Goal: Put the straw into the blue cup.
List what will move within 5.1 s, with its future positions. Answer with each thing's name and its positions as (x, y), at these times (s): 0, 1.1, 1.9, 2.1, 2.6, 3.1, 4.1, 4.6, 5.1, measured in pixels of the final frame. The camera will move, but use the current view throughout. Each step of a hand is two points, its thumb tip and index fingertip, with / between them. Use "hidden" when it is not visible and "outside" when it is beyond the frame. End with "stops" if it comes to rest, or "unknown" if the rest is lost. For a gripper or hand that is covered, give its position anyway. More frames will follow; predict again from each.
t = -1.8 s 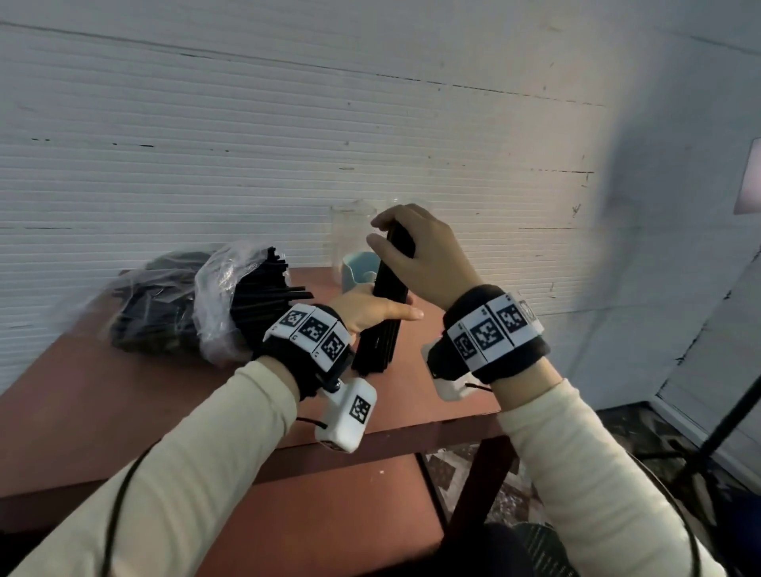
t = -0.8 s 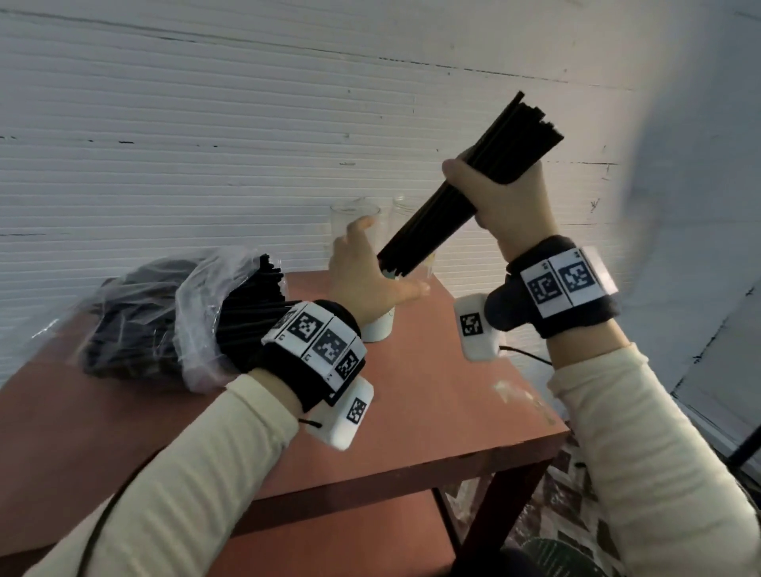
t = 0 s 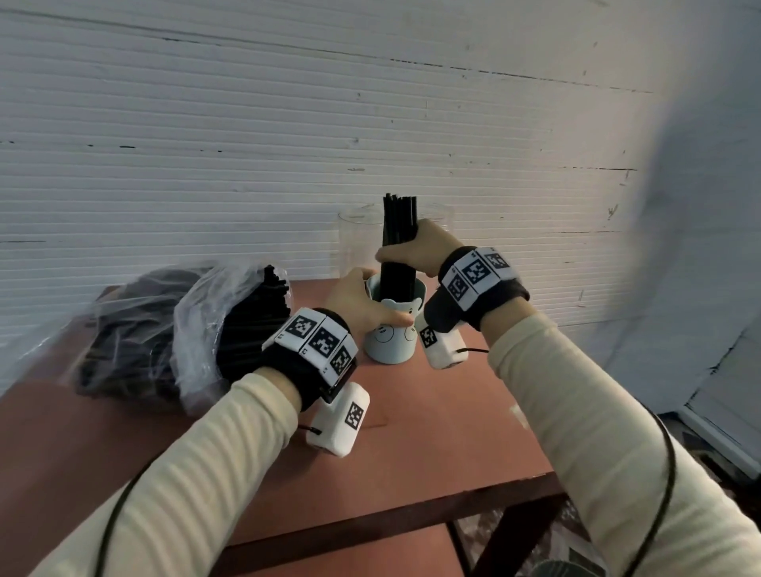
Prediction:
bundle of black straws: hidden hidden hidden (249, 291) (248, 304) (270, 307) (367, 244) (361, 316) (362, 326)
left hand: (410, 319)/(377, 278) (327, 264)/(338, 233) (195, 322)/(212, 262) (187, 308)/(207, 254) (200, 318)/(208, 261) (219, 299)/(199, 232) (406, 246)/(384, 269) (412, 324)/(399, 321) (409, 350)/(400, 343)
right hand: (376, 255)/(395, 255) (341, 263)/(336, 262) (226, 314)/(222, 299) (255, 297)/(249, 283) (261, 306)/(259, 301) (306, 293)/(296, 291) (380, 152)/(381, 112) (357, 233)/(350, 242) (345, 275)/(340, 243)

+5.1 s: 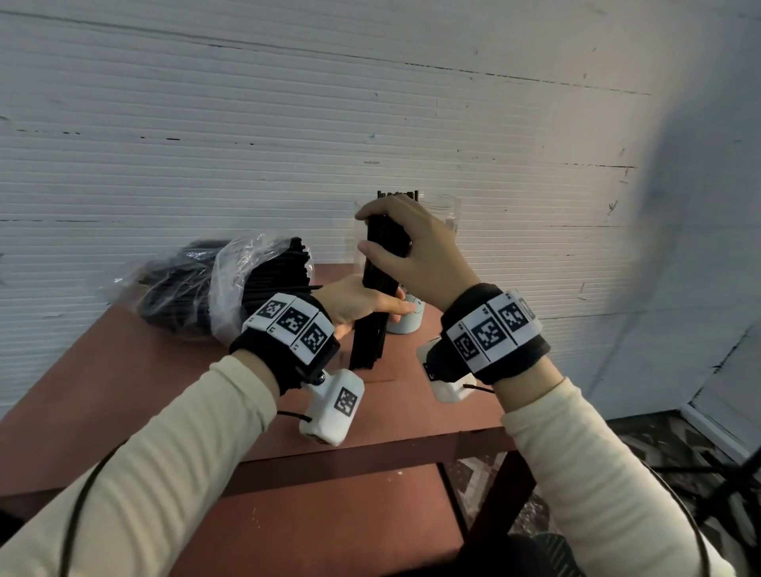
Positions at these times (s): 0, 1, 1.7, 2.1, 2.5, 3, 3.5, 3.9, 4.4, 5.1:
bundle of black straws: (377, 289) (468, 209) (411, 239) (410, 239) hidden hidden hidden hidden hidden hidden
bundle of black straws: hidden hidden hidden hidden hidden hidden (275, 290) (282, 291) (317, 287) (345, 266)
left hand: (416, 313)/(408, 309) (445, 281)/(402, 240) (422, 296)/(409, 259) (435, 295)/(409, 260) (370, 250)/(360, 223) (245, 276)/(255, 249) (229, 285)/(237, 250) (233, 284)/(239, 246) (321, 299)/(308, 241) (352, 275)/(341, 275)
right hand: (364, 243)/(361, 218) (443, 191)/(455, 200) (389, 246)/(402, 243) (396, 230)/(415, 213) (388, 222)/(383, 220) (250, 308)/(254, 289) (277, 302)/(275, 283) (292, 289)/(282, 280) (343, 279)/(338, 277) (360, 246)/(350, 247)

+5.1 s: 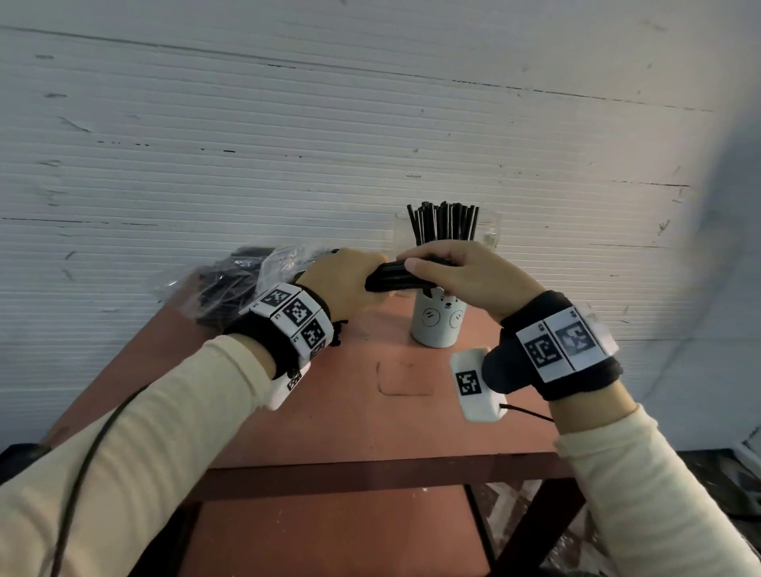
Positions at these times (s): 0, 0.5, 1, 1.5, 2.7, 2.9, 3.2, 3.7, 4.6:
bundle of black straws: (388, 278) (429, 211) (409, 272) (408, 298) (403, 272) (429, 290) (451, 289) (498, 208) (471, 229)
left hand: (393, 287)/(382, 287) (477, 218)/(456, 221) (445, 274)/(438, 272) (444, 315)/(433, 304) (442, 283)/(426, 307) (466, 320)/(449, 337) (484, 328)/(465, 333) (472, 300)/(406, 240) (460, 309)/(446, 264)
right hand: (406, 260)/(395, 260) (447, 138)/(449, 97) (399, 213)/(393, 197) (396, 241)/(388, 206) (415, 237)/(444, 198) (413, 274)/(421, 253) (432, 273)/(439, 269) (483, 183)/(489, 187) (451, 211)/(465, 225)

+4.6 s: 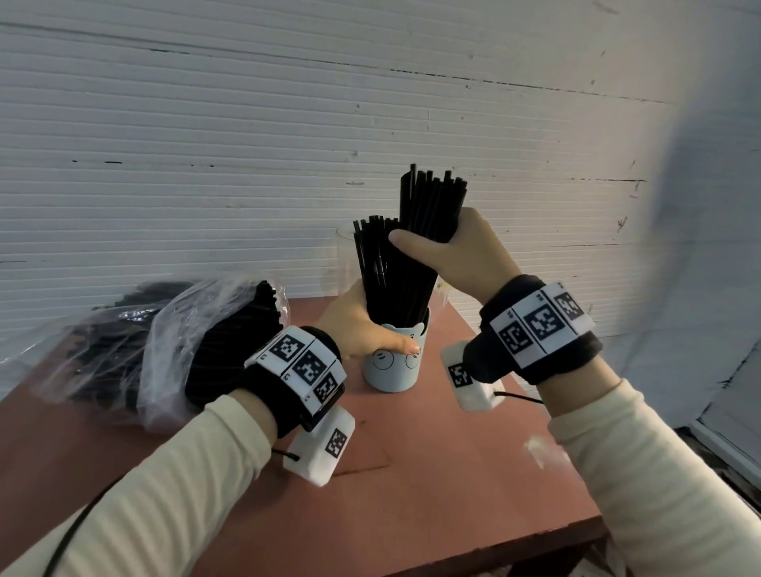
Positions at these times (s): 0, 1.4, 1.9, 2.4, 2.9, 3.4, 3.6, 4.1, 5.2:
bundle of black straws: hidden hidden hidden hidden (242, 328) (261, 327) (271, 327) (306, 327) (387, 345)
left hand: (418, 347)/(398, 290) (343, 297)/(331, 251) (191, 357)/(194, 308) (171, 352)/(182, 300) (179, 349)/(182, 292) (189, 340)/(181, 280) (257, 343)/(250, 274) (303, 342)/(309, 322) (437, 363)/(421, 332)
right hand: (396, 231)/(414, 246) (378, 226)/(359, 219) (205, 409)/(199, 361) (202, 392)/(179, 347) (220, 340)/(209, 325) (273, 318)/(263, 309) (290, 321)/(277, 310) (329, 324)/(312, 311) (348, 299)/(348, 253)

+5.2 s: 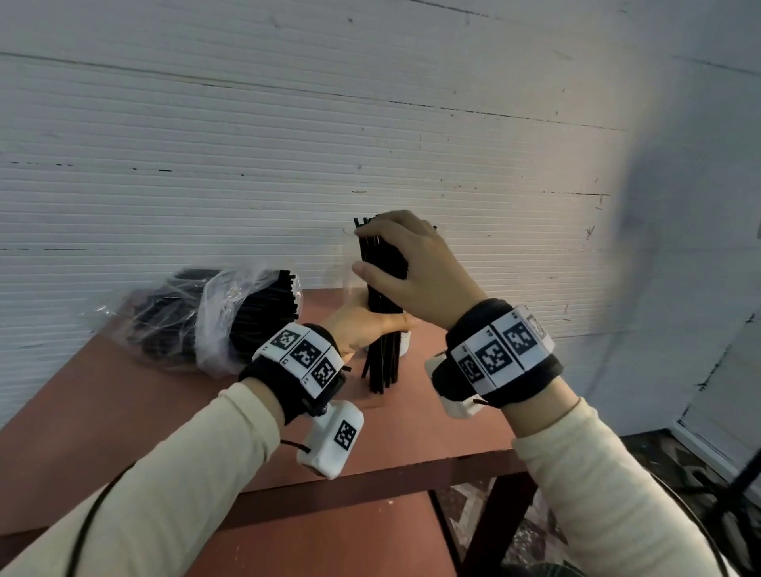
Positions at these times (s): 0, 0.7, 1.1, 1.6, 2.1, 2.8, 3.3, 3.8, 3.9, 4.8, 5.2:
bundle of black straws: (383, 309) (384, 292) (413, 298) (438, 214) (422, 230) (408, 239) (399, 240) (394, 239) (394, 239) hidden hidden
single black straw: hidden hidden hidden hidden hidden (427, 261) (422, 261) (449, 243) (444, 252) hidden hidden
left hand: (421, 322)/(409, 302) (424, 303)/(404, 328) (444, 326)/(430, 325) (421, 302)/(359, 242) (406, 305)/(393, 266) (411, 308)/(390, 260) (405, 308)/(397, 269) (401, 306)/(385, 264) (400, 305)/(384, 262) (402, 305)/(377, 263) (401, 305)/(377, 262)
right hand: (355, 265)/(356, 235) (392, 240)/(433, 188) (391, 269)/(398, 274) (431, 174)/(434, 184) (404, 204)/(415, 214) (384, 222)/(403, 224) (405, 205)/(409, 219) (461, 177)/(430, 228) (443, 185)/(430, 236) (382, 219)/(392, 224) (383, 228)/(393, 186)

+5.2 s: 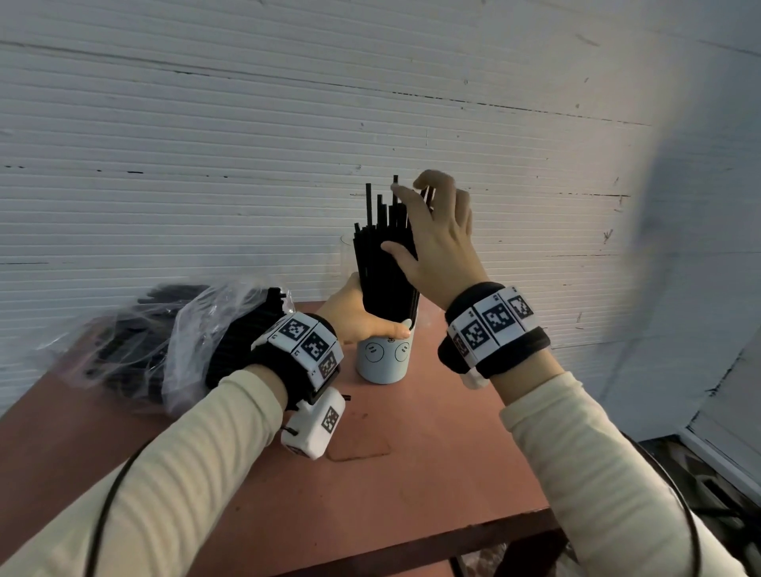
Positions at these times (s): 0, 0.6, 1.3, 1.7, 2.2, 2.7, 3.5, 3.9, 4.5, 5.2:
bundle of black straws: hidden hidden hidden hidden hidden hidden (249, 329) (295, 325) (342, 276) (345, 336)
left hand: (408, 329)/(379, 277) (403, 340)/(382, 296) (386, 335)/(365, 284) (253, 286)/(264, 262) (190, 350)/(214, 315) (179, 329)/(178, 290) (201, 338)/(192, 291) (292, 350)/(291, 308) (398, 283)/(375, 296) (396, 337)/(373, 363)
right hand: (388, 242)/(399, 193) (383, 229)/(390, 192) (362, 244)/(351, 214) (309, 392)/(314, 364) (220, 392)/(214, 362) (226, 385)/(195, 356) (260, 321)/(247, 309) (311, 318)/(295, 307) (346, 182)/(331, 123) (324, 296)/(358, 220)

